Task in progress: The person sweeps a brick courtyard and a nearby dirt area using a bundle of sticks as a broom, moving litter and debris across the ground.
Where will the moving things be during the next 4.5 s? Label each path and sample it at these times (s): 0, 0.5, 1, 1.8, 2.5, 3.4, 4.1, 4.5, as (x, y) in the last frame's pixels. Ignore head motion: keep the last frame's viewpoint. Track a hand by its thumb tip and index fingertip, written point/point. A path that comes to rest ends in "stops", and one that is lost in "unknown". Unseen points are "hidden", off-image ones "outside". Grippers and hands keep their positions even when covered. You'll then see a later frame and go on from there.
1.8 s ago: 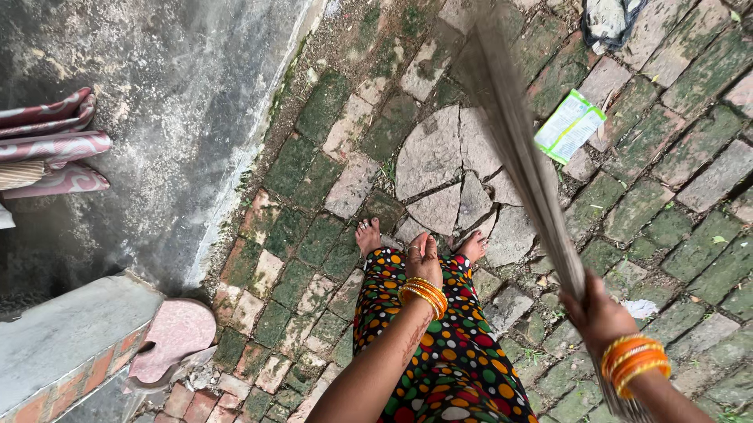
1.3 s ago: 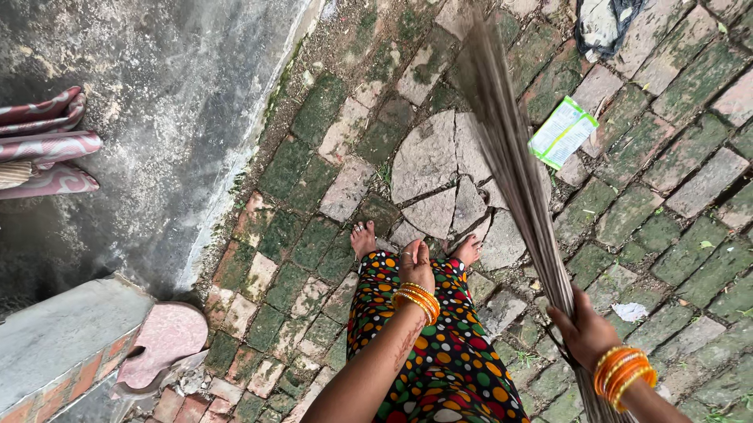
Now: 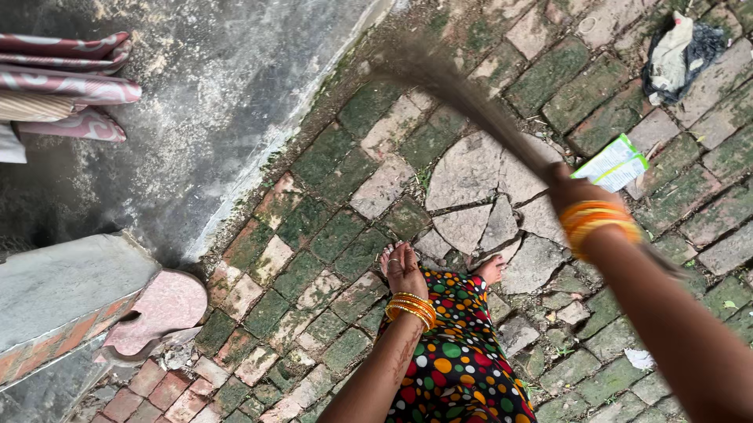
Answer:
stick broom: (518, 143) (418, 249) (306, 205) (474, 254) (548, 287) (572, 289) (591, 257) (612, 240)
left hand: (408, 249)/(409, 246) (348, 251)/(345, 238) (244, 259)/(247, 247) (371, 245)/(374, 237) (431, 271)/(436, 264) (439, 276)/(442, 271) (444, 280)/(446, 276) (464, 263)/(457, 251)
right hand: (556, 170)/(569, 199) (483, 279)/(465, 244) (346, 217)/(335, 198) (533, 291)/(525, 260) (619, 346)/(613, 321) (619, 366)/(628, 352) (651, 357)/(665, 332) (658, 313)/(660, 291)

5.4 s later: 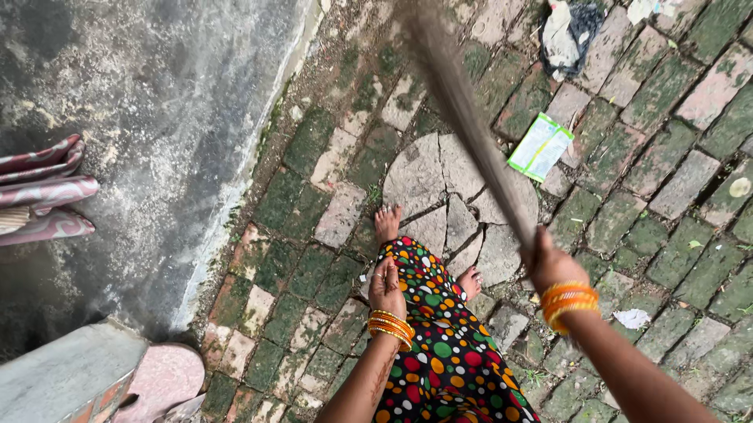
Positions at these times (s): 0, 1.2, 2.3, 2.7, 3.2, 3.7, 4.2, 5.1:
stick broom: (488, 165) (495, 46) outside (394, 223) (474, 77) (456, 96) (444, 151) (448, 178)
left hand: (390, 266)/(392, 258) (335, 181)/(341, 180) (401, 161)/(407, 161) (413, 206)/(418, 224) (501, 123)/(467, 114) (480, 117)/(470, 121) (501, 135)/(493, 133) (500, 188)/(485, 189)
right hand: (521, 250)/(538, 236) (532, 83)/(545, 75) (573, 38)/(596, 40) (446, 239)/(419, 214) (491, 165)/(502, 118) (472, 139)/(466, 117) (521, 195)/(506, 164) (515, 224)/(496, 192)

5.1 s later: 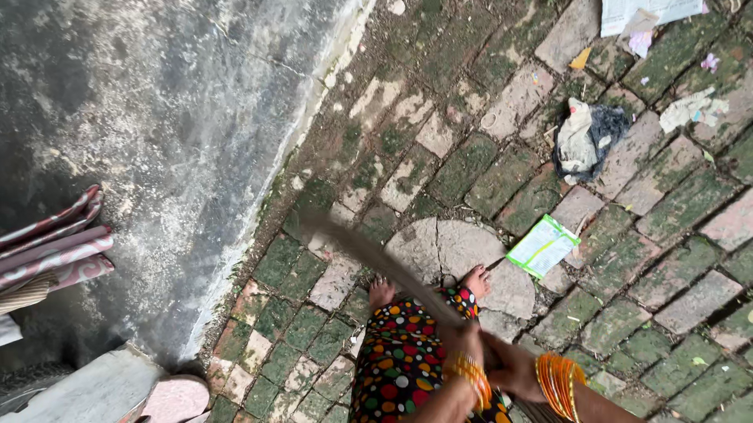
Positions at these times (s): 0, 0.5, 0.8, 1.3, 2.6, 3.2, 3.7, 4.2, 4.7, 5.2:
stick broom: (429, 300) (447, 281) (557, 223) (593, 286) (484, 222) (559, 112) (536, 93) (495, 119) (531, 91) (594, 36)
left hand: (481, 317)/(469, 307) (521, 332)/(503, 323) (579, 278)/(551, 260) (621, 369)/(598, 336) (549, 319)/(531, 300) (562, 208)/(543, 188) (560, 135)/(538, 129) (532, 180)/(512, 176) (583, 163)/(556, 165) (614, 74)/(594, 78)
right hand: (482, 382)/(472, 332) (527, 384)/(522, 333) (537, 325)/(559, 289) (583, 417)/(611, 378) (557, 376)/(568, 324) (527, 271)/(565, 226) (518, 190)/(552, 153) (511, 242)/(534, 198) (547, 255)/(571, 215) (562, 138)/(593, 101)

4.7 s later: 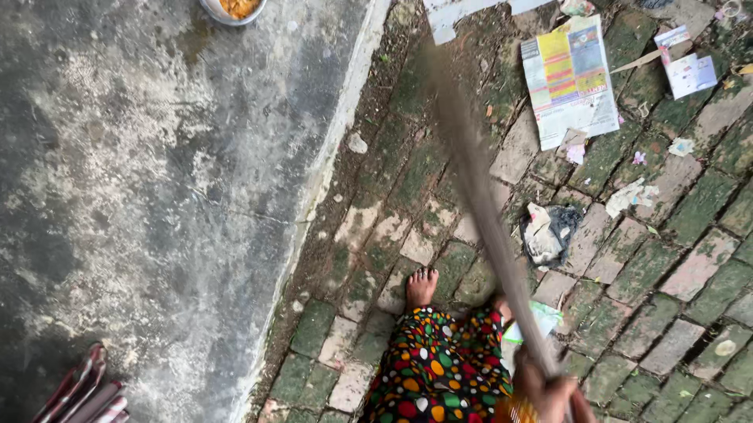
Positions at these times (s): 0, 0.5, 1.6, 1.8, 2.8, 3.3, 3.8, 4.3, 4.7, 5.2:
stick broom: (497, 241) (539, 200) (618, 184) (481, 245) (477, 260) (540, 238) (645, 219) (623, 217) (487, 288) (551, 247)
left hand: (554, 335)/(532, 322) (562, 239)/(547, 228) (632, 231)/(598, 218) (534, 283)/(525, 284) (578, 316)/(551, 304) (626, 332)/(597, 318) (680, 297)/(648, 280) (640, 270)/(612, 262) (553, 347)/(541, 346) (613, 315)/(593, 307)
right hand: (541, 393)/(553, 347) (532, 299)/(550, 253) (587, 288)/(621, 237) (535, 346)/(537, 293) (599, 385)/(594, 324) (613, 378)/(623, 321) (653, 361)/(682, 307) (620, 332)/(647, 284) (570, 408)/(558, 351) (606, 385)/(611, 332)

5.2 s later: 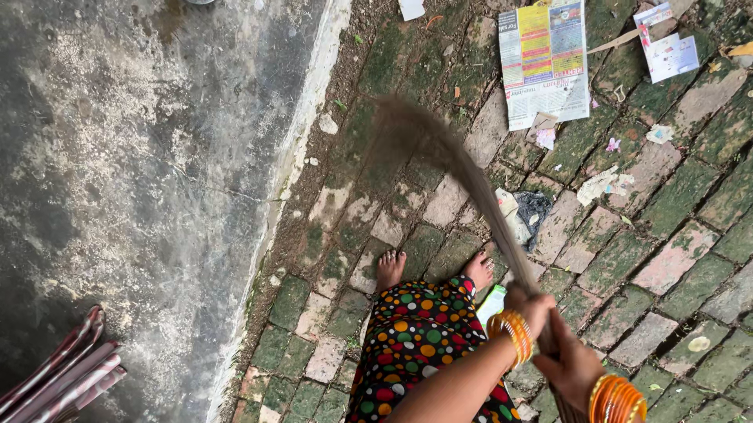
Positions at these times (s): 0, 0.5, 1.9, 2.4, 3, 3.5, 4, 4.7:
stick broom: (500, 229) (462, 247) (520, 187) (538, 255) (527, 245) (512, 241) (448, 197) (453, 121)
printed newspaper sheet: (544, 63) (544, 63) (544, 63) (544, 63) (691, 18) outside stops
long white board: (412, 8) (412, 8) (412, 8) (412, 8) (412, 8) (412, 8) (412, 8) outside
left hand: (550, 298)/(535, 289) (510, 326)/(488, 310) (538, 234)/(516, 227) (588, 321)/(577, 318) (583, 309)/(564, 300) (573, 310)/(550, 297) (498, 224)/(482, 233) (465, 180)/(445, 176)
right hand: (536, 363)/(550, 314) (505, 386)/(519, 330) (513, 286)/(538, 248) (568, 382)/(584, 339) (566, 369)/(568, 320) (556, 368)/(569, 322) (487, 274)/(496, 233) (436, 216)/(463, 198)

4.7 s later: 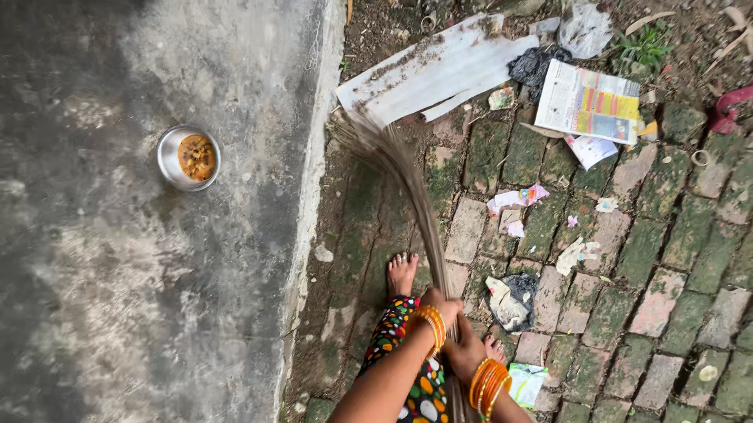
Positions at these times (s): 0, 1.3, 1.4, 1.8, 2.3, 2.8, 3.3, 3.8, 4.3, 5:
stick broom: (433, 247) (371, 172) (381, 169) (422, 167) (439, 176) (469, 198) (469, 213) (515, 251) (515, 254) (427, 254)
printed newspaper sheet: (587, 102) (587, 102) (587, 102) (587, 102) (587, 102) (587, 102) (587, 102) (587, 102) (644, 111) (641, 106)
long white board: (433, 71) (558, 21) stops
left hand: (457, 301)/(439, 296) (382, 212)/(363, 210) (382, 221)/(362, 210) (414, 220)/(399, 208) (436, 250)/(416, 238) (466, 271)/(447, 258) (479, 287)/(459, 271) (521, 342)/(504, 329) (515, 349)/(495, 329) (457, 292)/(435, 276)
right hand: (441, 337)/(459, 310) (363, 246)/(380, 224) (356, 256)/(381, 234) (379, 248)/(401, 228) (410, 282)/(441, 257) (437, 303)/(465, 279) (461, 329)/(484, 296) (493, 384)/(518, 349) (486, 384)/(514, 355) (441, 333)/(459, 302)

